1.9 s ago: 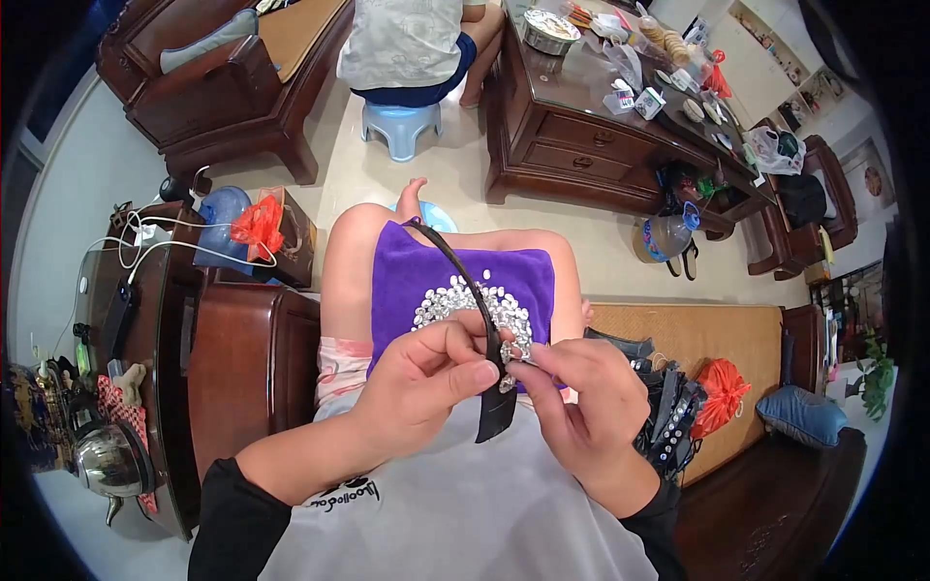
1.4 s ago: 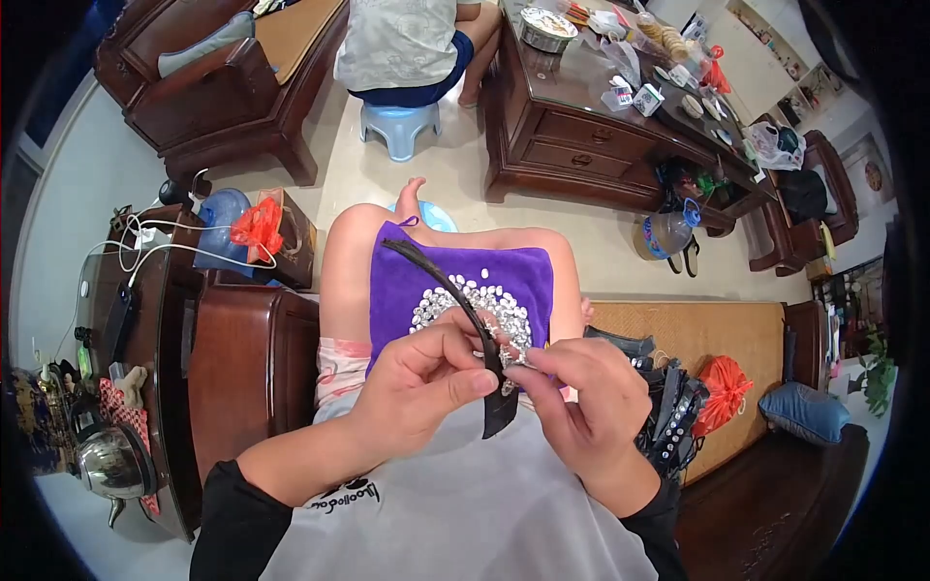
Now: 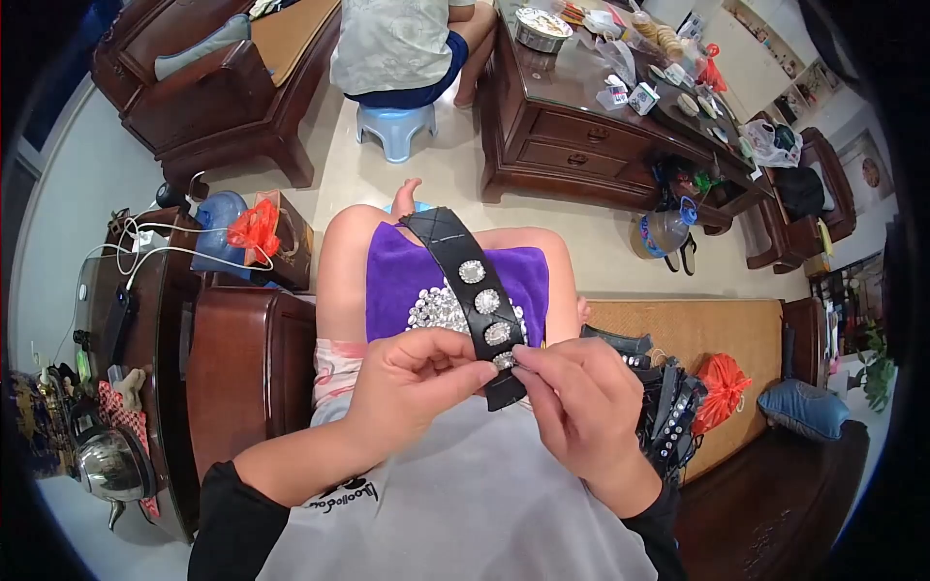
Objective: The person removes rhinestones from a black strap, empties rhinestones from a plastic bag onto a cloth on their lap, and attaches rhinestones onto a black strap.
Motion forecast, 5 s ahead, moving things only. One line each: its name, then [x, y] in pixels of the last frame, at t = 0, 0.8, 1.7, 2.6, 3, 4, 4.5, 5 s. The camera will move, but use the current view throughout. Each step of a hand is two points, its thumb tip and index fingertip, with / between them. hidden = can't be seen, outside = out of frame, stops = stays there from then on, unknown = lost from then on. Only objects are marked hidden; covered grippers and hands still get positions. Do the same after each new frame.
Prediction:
black strap with rhinestone settings: [481, 298] [495, 320] [486, 321] [493, 302] [496, 303] [416, 300] [449, 296] [457, 299]
small metal hand tool: hidden [517, 370] [518, 379] [516, 375] [505, 352] [492, 322] [527, 331] [508, 356]
oval rhinestone: hidden hidden hidden hidden hidden hidden [483, 326] [459, 339]
left hand: [482, 375]/[480, 359] [479, 363]/[483, 358] [488, 378]/[474, 375] [480, 384]/[479, 372] [479, 389]/[475, 379] [399, 345]/[406, 308] [436, 340]/[442, 306] [445, 346]/[448, 315]
right hand: [529, 378]/[527, 358] [528, 371]/[530, 360] [525, 379]/[529, 366] [522, 384]/[524, 363] [517, 385]/[516, 368] [490, 323]/[485, 315] [487, 337]/[484, 319] [473, 354]/[463, 334]

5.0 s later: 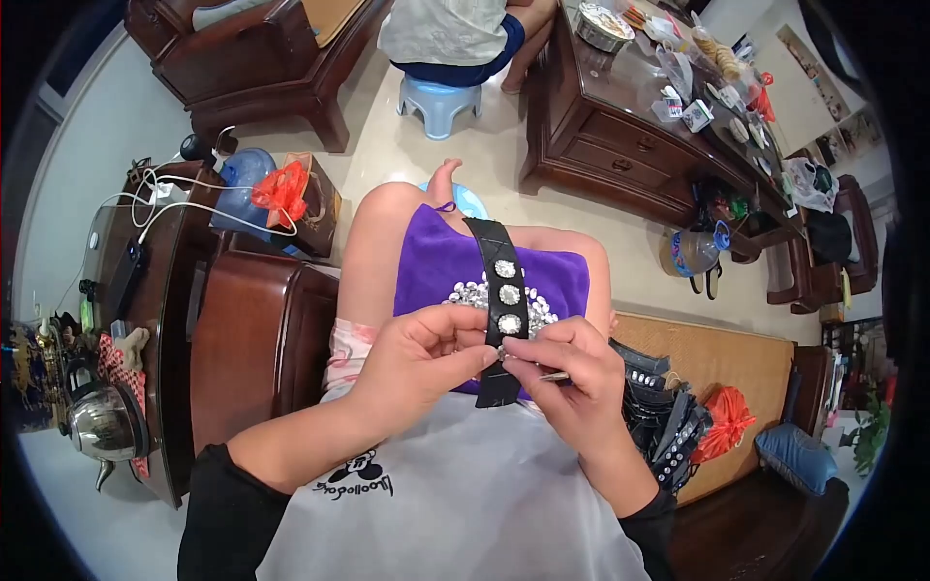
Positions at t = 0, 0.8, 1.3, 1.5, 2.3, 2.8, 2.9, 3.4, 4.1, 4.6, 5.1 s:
black strap with rhinestone settings: [507, 308] [501, 294] [507, 294] [508, 295] [503, 307] [513, 301] [512, 302] [509, 291] [506, 291] [508, 301] [474, 303]
small metal hand tool: [552, 378] [536, 370] [525, 365] [523, 365] [529, 365] [537, 362] [538, 361] [537, 368] [534, 362] [558, 388] [551, 335]
left hand: [487, 358]/[494, 324] [487, 364]/[491, 325] [486, 376]/[487, 336] [488, 377]/[487, 337] [491, 365]/[493, 333] [495, 369]/[499, 342] [491, 370]/[495, 345] [485, 371]/[486, 351] [489, 373]/[488, 351] [494, 366]/[491, 348] [460, 344]/[469, 311]
right hand: [514, 369]/[510, 348] [530, 373]/[537, 332] [517, 385]/[524, 350] [512, 384]/[523, 355] [510, 380]/[526, 358] unknown

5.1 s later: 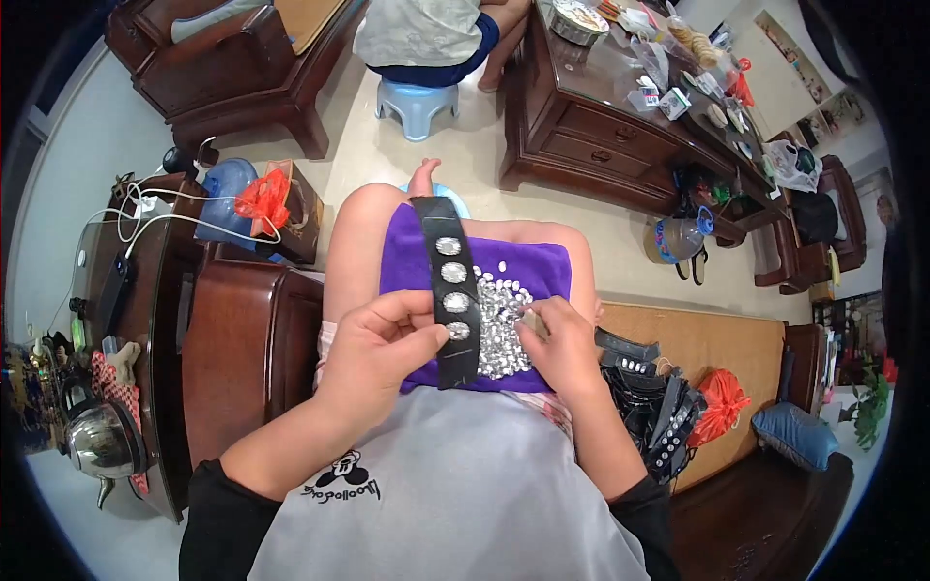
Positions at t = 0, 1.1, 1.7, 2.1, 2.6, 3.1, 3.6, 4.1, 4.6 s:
black strap with rhinestone settings: [455, 295] [502, 313] [501, 317] [496, 306] [494, 298] [505, 304] [505, 307] [506, 317] [522, 306]
small metal hand tool: [536, 325] [564, 367] [556, 377] [587, 351] [535, 350] [532, 358] [529, 360] [541, 367] [538, 363]
left hand: [444, 336]/[450, 303] [476, 373]/[488, 337] [484, 375]/[493, 353] [484, 362]/[488, 345] [484, 354]/[485, 344] [482, 371]/[483, 357] [483, 376]/[482, 364] [487, 384]/[492, 368] [487, 379]/[492, 360]
right hand: [528, 326]/[529, 311] [520, 355]/[520, 339] [508, 367]/[508, 349] [536, 370]/[544, 332] [519, 359]/[537, 352] [515, 370]/[535, 368] [513, 369]/[533, 368] [517, 375]/[539, 373] [523, 381]/[533, 370]

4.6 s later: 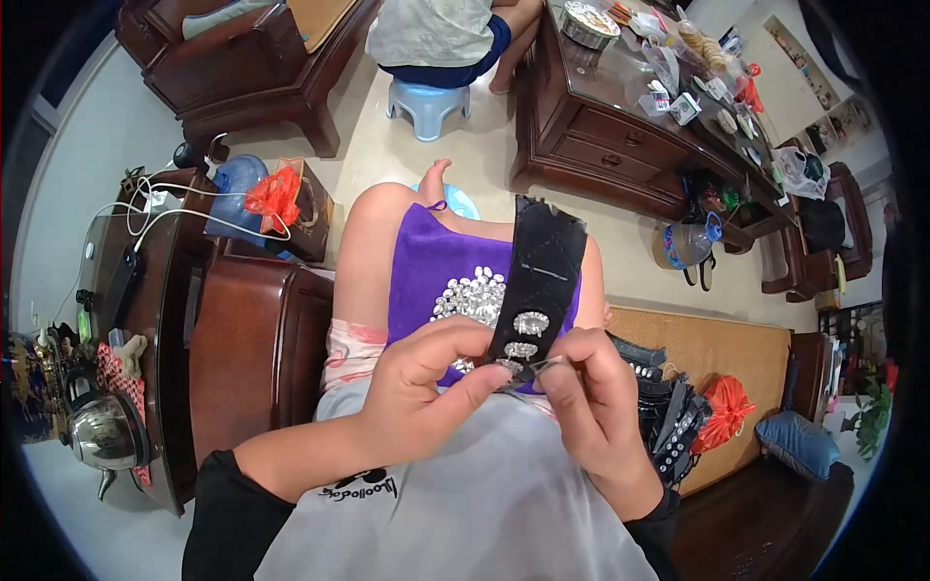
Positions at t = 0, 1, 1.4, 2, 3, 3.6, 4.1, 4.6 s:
black strap with rhinestone settings: [533, 308] [520, 307] [517, 318] [521, 318] [521, 300] [509, 300] [511, 305] [466, 299]
small metal hand tool: [548, 365] [541, 359] [533, 364] [544, 362] [539, 362] [536, 356] [536, 361] [578, 306]
left hand: [496, 379]/[502, 360] [493, 371]/[504, 349] [495, 358]/[506, 344] [491, 371]/[499, 358] [483, 378]/[488, 358] [485, 365]/[488, 359] [490, 361]/[492, 349] [452, 337]/[458, 320]
right hand: [532, 382]/[543, 371] [527, 374]/[533, 358] [527, 374]/[531, 357] [536, 375]/[539, 358] [519, 382]/[528, 360] [524, 373]/[531, 353] [529, 369]/[531, 352] [565, 319]/[565, 309]

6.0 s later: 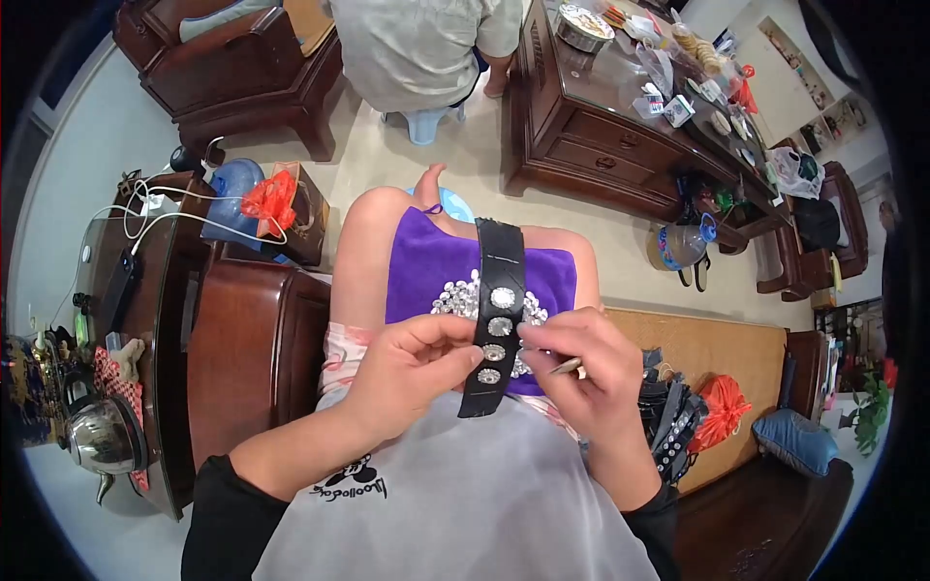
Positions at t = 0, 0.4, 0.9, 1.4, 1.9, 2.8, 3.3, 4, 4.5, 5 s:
black strap with rhinestone settings: [500, 321] [517, 328] [511, 331] [517, 322] [524, 323] [517, 327] [517, 328] [518, 320] [523, 312] [515, 321]
small metal hand tool: [567, 366] [553, 368] [545, 368] [536, 367] [539, 368] [538, 366] [536, 365] [548, 362] [549, 365] [535, 359]
left hand: [474, 359]/[487, 336] [485, 369]/[498, 347] [492, 365]/[501, 348] [486, 379]/[492, 354] [489, 380]/[497, 357] [496, 364]/[505, 349] [496, 372]/[504, 356] [486, 377]/[493, 359] [486, 370]/[493, 357] [491, 360]/[492, 346]
right hand: [529, 356]/[526, 333] [519, 365]/[511, 332] [539, 374]/[540, 325] [519, 383]/[527, 359] [516, 381]/[529, 363] [524, 376]/[535, 352] [525, 377]/[535, 357] [530, 383]/[544, 358] [517, 375]/[531, 348] [526, 371]/[535, 347]

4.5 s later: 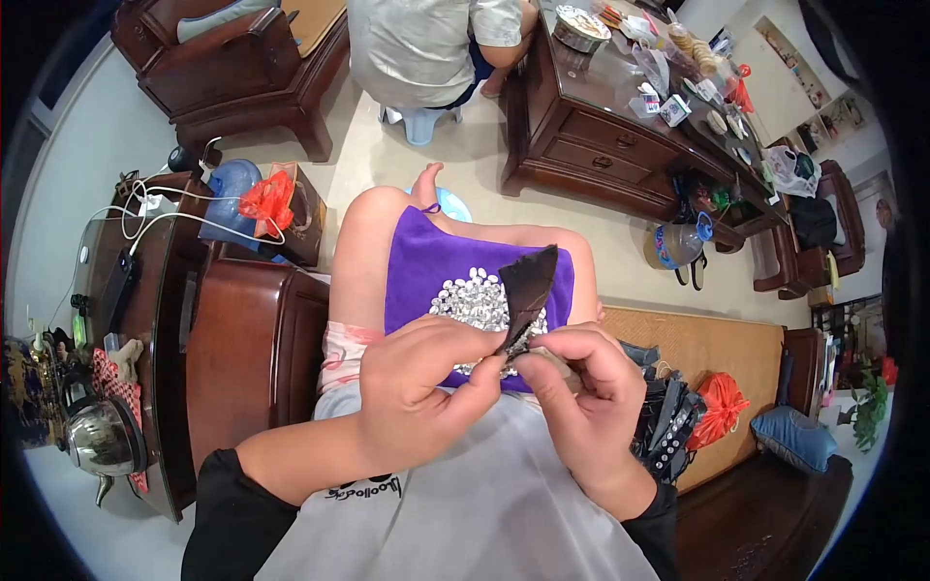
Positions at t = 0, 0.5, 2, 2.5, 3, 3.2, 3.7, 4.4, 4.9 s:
black strap with rhinestone settings: [523, 308] [515, 317] [479, 325] [502, 327] [517, 340] [524, 326] [519, 330] [524, 323] [518, 321]
small metal hand tool: [549, 360] [535, 355] [520, 343] [563, 337] [599, 364] [580, 374] [568, 390] [532, 361] [544, 360]
oval rhinestone: hidden hidden hidden [529, 327] [550, 341] [524, 339] [517, 345] [505, 353] [505, 349]
left hand: [486, 366]/[494, 352] [491, 356]/[492, 343] [458, 335]/[469, 317] [478, 342]/[489, 321] [491, 361]/[503, 337] [494, 364]/[505, 339] [499, 363]/[507, 339] [496, 369]/[504, 344] [493, 366]/[495, 336]
right hand: [518, 370]/[531, 343] [526, 367]/[535, 342] [520, 344]/[525, 335] [535, 349]/[535, 334] [546, 356]/[553, 337] [535, 355]/[539, 337] [529, 370]/[529, 342] [526, 378]/[531, 352] [532, 372]/[543, 350]

